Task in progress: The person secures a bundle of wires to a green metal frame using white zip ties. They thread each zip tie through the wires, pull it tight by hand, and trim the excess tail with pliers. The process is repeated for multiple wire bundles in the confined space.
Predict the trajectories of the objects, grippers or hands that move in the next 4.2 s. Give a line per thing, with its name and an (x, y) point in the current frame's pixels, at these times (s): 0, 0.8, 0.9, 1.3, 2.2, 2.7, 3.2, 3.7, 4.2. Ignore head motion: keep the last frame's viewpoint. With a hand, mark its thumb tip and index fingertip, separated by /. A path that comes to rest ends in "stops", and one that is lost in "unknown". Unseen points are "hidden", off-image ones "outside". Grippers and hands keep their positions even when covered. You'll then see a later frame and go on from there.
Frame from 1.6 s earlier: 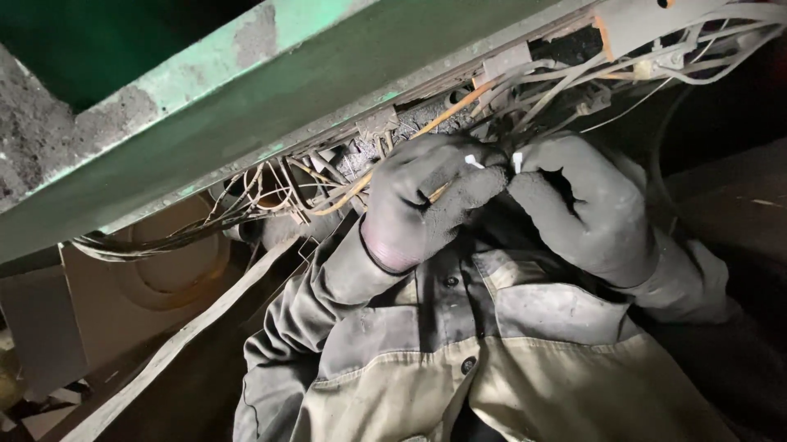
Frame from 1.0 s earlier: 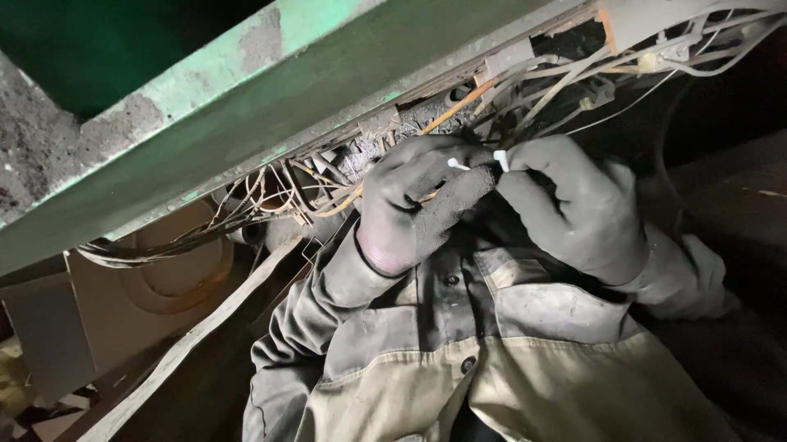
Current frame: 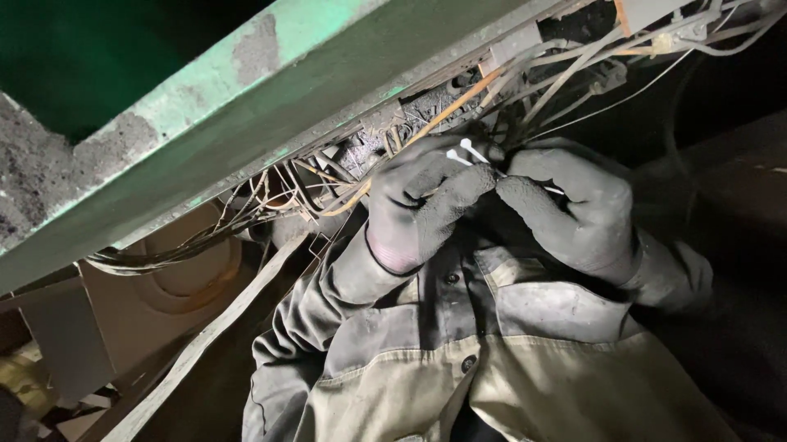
pair of white zip ties: (494, 169) (597, 150) (564, 153) (592, 142) (514, 143) (512, 158) (521, 116) (490, 119) (460, 122)
left hand: (480, 178)/(490, 161) (491, 181)/(489, 144) (500, 184)/(503, 150) (490, 181)/(493, 158) (481, 152)/(485, 133) (482, 143)/(475, 122) (464, 142)/(463, 122) (473, 144)/(470, 116) (483, 135)/(474, 120)
right hand: (506, 181)/(512, 173) (573, 149)/(568, 145) (569, 144)/(568, 133) (579, 147)/(570, 141) (514, 156)/(509, 161) (526, 158)/(529, 150) (522, 136)/(522, 140) (498, 142)/(492, 133) (485, 149)/(479, 131)

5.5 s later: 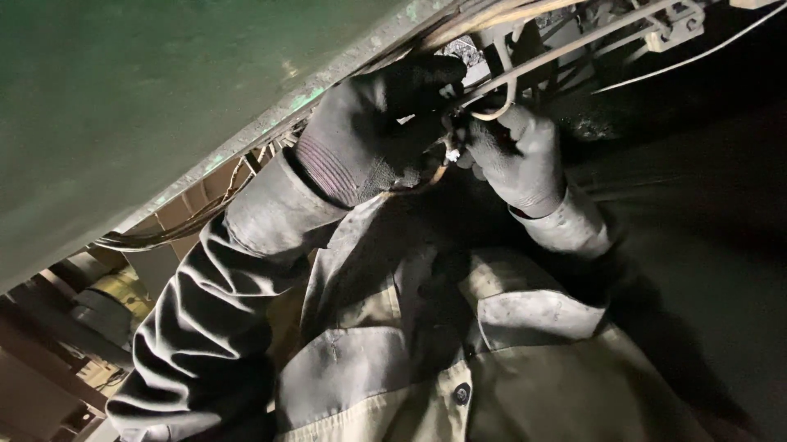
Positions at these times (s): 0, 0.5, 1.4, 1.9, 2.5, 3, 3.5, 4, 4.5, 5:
pair of white zip ties: (437, 113) (467, 144) (472, 127) (487, 130) (475, 113) (465, 113) (477, 109) (463, 103) stops
left hand: (439, 165)/(461, 86) (425, 164)/(441, 60) (409, 169)/(417, 102) (416, 169)/(418, 118) (431, 159)/(438, 119) (434, 151)/(444, 100) (443, 150)/(457, 83) (422, 162)/(459, 69) (438, 143)/(465, 71) (430, 139)/(460, 81)
right hand: (471, 134)/(466, 124) (498, 173)/(497, 142) (473, 158)/(471, 141) (471, 161)/(468, 150) (478, 140)/(469, 134) (471, 141)/(462, 143) (484, 131)/(480, 124) (472, 129)/(462, 132) stops

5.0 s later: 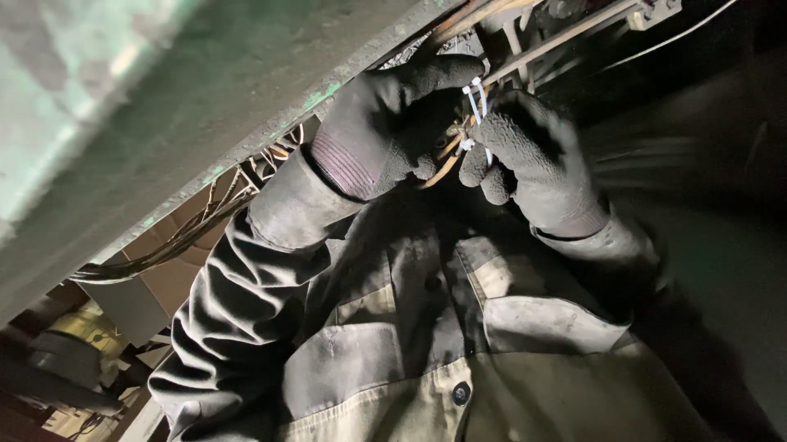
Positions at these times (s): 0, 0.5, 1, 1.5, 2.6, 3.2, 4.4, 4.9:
left hand: (443, 140)/(469, 80) (439, 150)/(468, 90) (432, 157)/(436, 114) (430, 163)/(466, 71) (468, 174)/(487, 78) (445, 171)/(464, 81) (426, 156)/(415, 84) (419, 126)/(418, 110)
right hand: (488, 122)/(470, 131) (488, 126)/(475, 128) (538, 109)/(485, 114) (486, 128)/(478, 119) (482, 113)/(502, 108) (453, 118)/(450, 108) (450, 131)/(451, 136) (436, 160)/(438, 166)

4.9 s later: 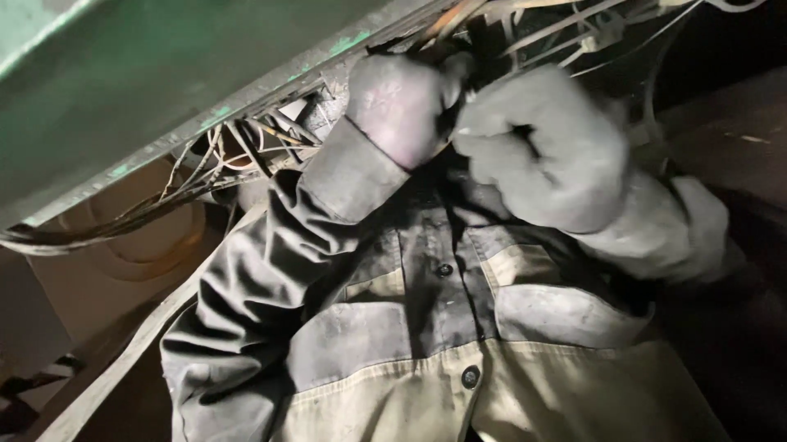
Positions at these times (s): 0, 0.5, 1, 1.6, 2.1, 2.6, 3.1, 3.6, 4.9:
pair of white zip ties: hidden (502, 70) (495, 144) (495, 144) (495, 144) (495, 144) (295, 52) (394, 105) (397, 197)
orange-handled cutting pliers: hidden hidden hidden hidden hidden hidden (582, 152) (523, 159) (601, 185)
left hand: (450, 104)/(450, 88) (469, 75)/(467, 74) (463, 96)/(463, 75) (485, 103)/(502, 79) (480, 86)/(493, 56) (482, 89)/(483, 60) (394, 57)/(385, 71) (443, 99)/(407, 83) (449, 192)/(426, 161)
right hand: (481, 116)/(486, 119) (513, 64)/(515, 73) (481, 87)/(475, 63) (464, 146)/(432, 127) unknown

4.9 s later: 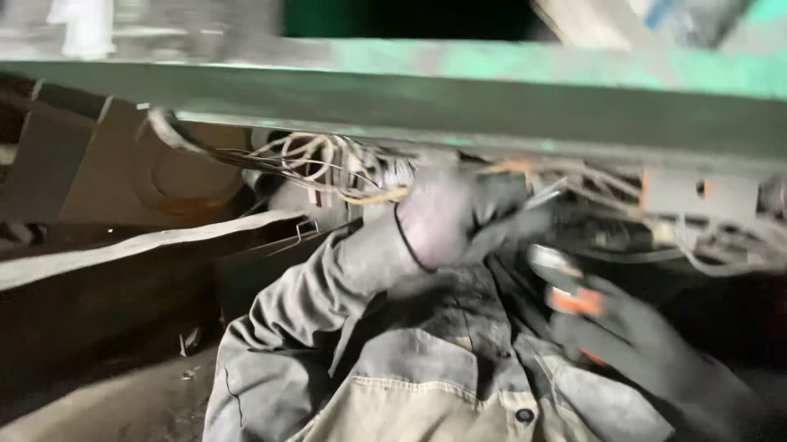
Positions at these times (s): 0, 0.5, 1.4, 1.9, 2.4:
dark flashlight with yellow end: outside outside hidden hidden (570, 317)
left hand: (527, 227)/(513, 208) (102, 59)/outside outside (304, 137)/(314, 97) (451, 272)/(472, 233)

